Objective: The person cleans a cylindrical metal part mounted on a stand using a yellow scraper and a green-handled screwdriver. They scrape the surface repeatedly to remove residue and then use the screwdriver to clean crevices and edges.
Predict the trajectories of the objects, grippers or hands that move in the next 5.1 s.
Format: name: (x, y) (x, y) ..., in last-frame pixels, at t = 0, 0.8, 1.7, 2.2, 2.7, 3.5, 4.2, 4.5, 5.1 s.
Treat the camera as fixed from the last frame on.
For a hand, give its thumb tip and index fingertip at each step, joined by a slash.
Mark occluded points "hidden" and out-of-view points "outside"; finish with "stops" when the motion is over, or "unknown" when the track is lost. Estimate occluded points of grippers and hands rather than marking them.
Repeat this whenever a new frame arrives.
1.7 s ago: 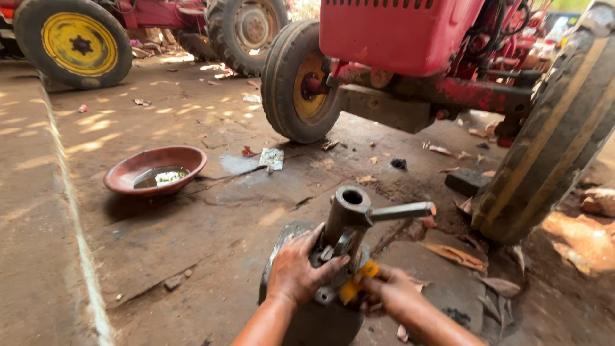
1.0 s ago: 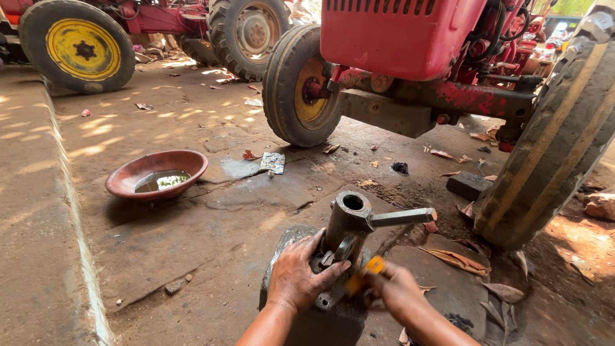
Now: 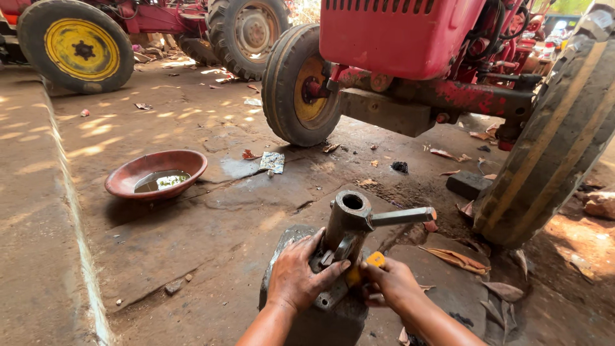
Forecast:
yellow scraper: (366, 267) (360, 265) (345, 277) (357, 271) (364, 274) (362, 278) (350, 284) (360, 278) (354, 279)
left hand: (348, 266)/(317, 231) (347, 266)/(317, 231) (336, 254)/(319, 228) (335, 252)/(318, 229) (337, 252)/(319, 226) (338, 251)/(320, 227) (344, 255)/(321, 231) (340, 253)/(321, 230) (339, 252)/(321, 230)
right hand: (363, 266)/(358, 275) (360, 265)/(357, 272) (351, 277)/(352, 271) (356, 275)/(357, 272) (362, 277)/(360, 279) (360, 283)/(357, 284) stops

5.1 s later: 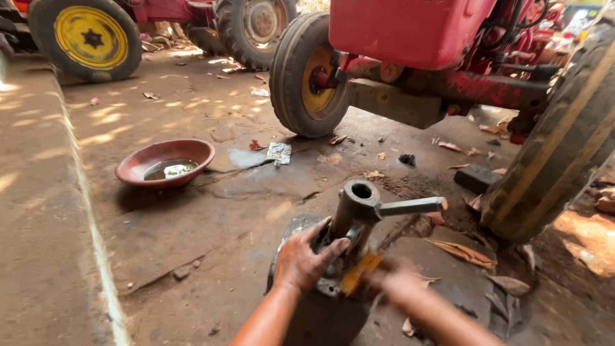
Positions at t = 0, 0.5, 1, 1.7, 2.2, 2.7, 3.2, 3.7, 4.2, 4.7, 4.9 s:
yellow scraper: (360, 273) (354, 284) (361, 273) (400, 234) (401, 233) (406, 243) (383, 253) (379, 249) stops
cylindrical metal housing with side arm: (351, 234) (350, 240) (353, 233) (349, 234) (345, 243) (338, 241) (327, 234) (323, 238) (315, 235) (317, 232) (320, 236)
left hand: (347, 247)/(328, 224) (348, 248)/(326, 223) (348, 247)/(326, 222) (334, 239)/(324, 222) (359, 226)/(332, 171) (371, 214)/(354, 202) (356, 176)/(355, 184) (318, 175)/(310, 182) (320, 167)/(304, 174) (322, 167)/(307, 172) (324, 166)/(308, 170)
right hand: (363, 276)/(361, 280) (359, 278)/(357, 284) (358, 279)/(356, 284) (397, 236)/(396, 239) (406, 231)/(396, 235) (408, 243)/(400, 246) (389, 245)/(382, 254) (376, 243)/(375, 245) (376, 242)/(375, 241) (374, 247)/(373, 249) (372, 244)/(370, 245)

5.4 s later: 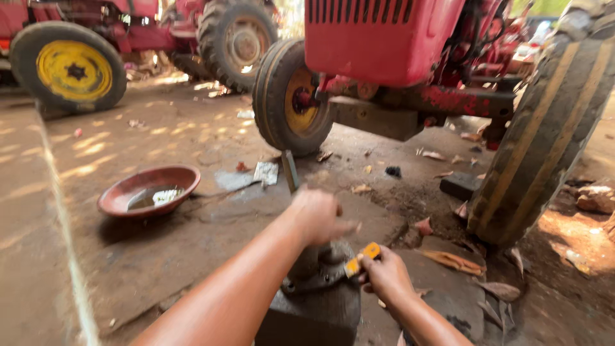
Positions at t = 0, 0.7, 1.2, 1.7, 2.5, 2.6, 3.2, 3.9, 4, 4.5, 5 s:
yellow scraper: (361, 259) (356, 264) (357, 260) (359, 259) (354, 260) (353, 260) (366, 251) (367, 242) (360, 244) (353, 253) (355, 257)
right hand: (360, 260)/(358, 260) (354, 260)/(355, 260) (354, 257)/(354, 260) (355, 258)/(357, 252) (355, 252)/(359, 246) (349, 259)/(350, 247) (365, 248)/(370, 236) (361, 243)/(357, 240) (359, 241)/(353, 239) (354, 261)/(348, 250) (354, 265)/(358, 255)

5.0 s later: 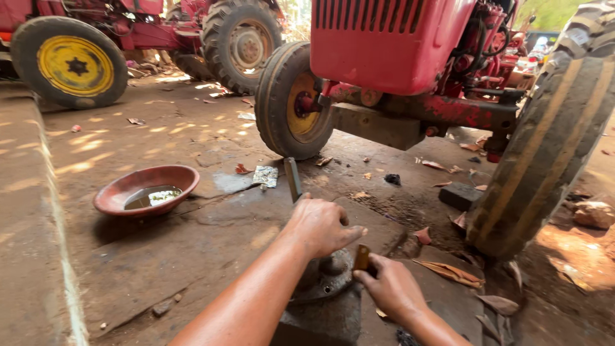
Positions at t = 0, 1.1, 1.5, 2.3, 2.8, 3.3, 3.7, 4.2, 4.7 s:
yellow scraper: (360, 261) (360, 265) (347, 269) (343, 264) (350, 260) (337, 260) (338, 255) (335, 260) (331, 265)
left hand: (369, 232)/(345, 228) (367, 235)/(343, 225) (360, 236)/(338, 224) (368, 234)/(342, 227) (361, 231)/(338, 225) (361, 225)/(341, 221) stops
right hand: (359, 270)/(364, 260) (356, 279)/(357, 266) (352, 283)/(346, 273) (339, 283)/(343, 274) (343, 275)/(346, 267) (338, 272)/(340, 265) (335, 270)/(338, 248) (325, 263)/(324, 252) (337, 270)/(327, 267)

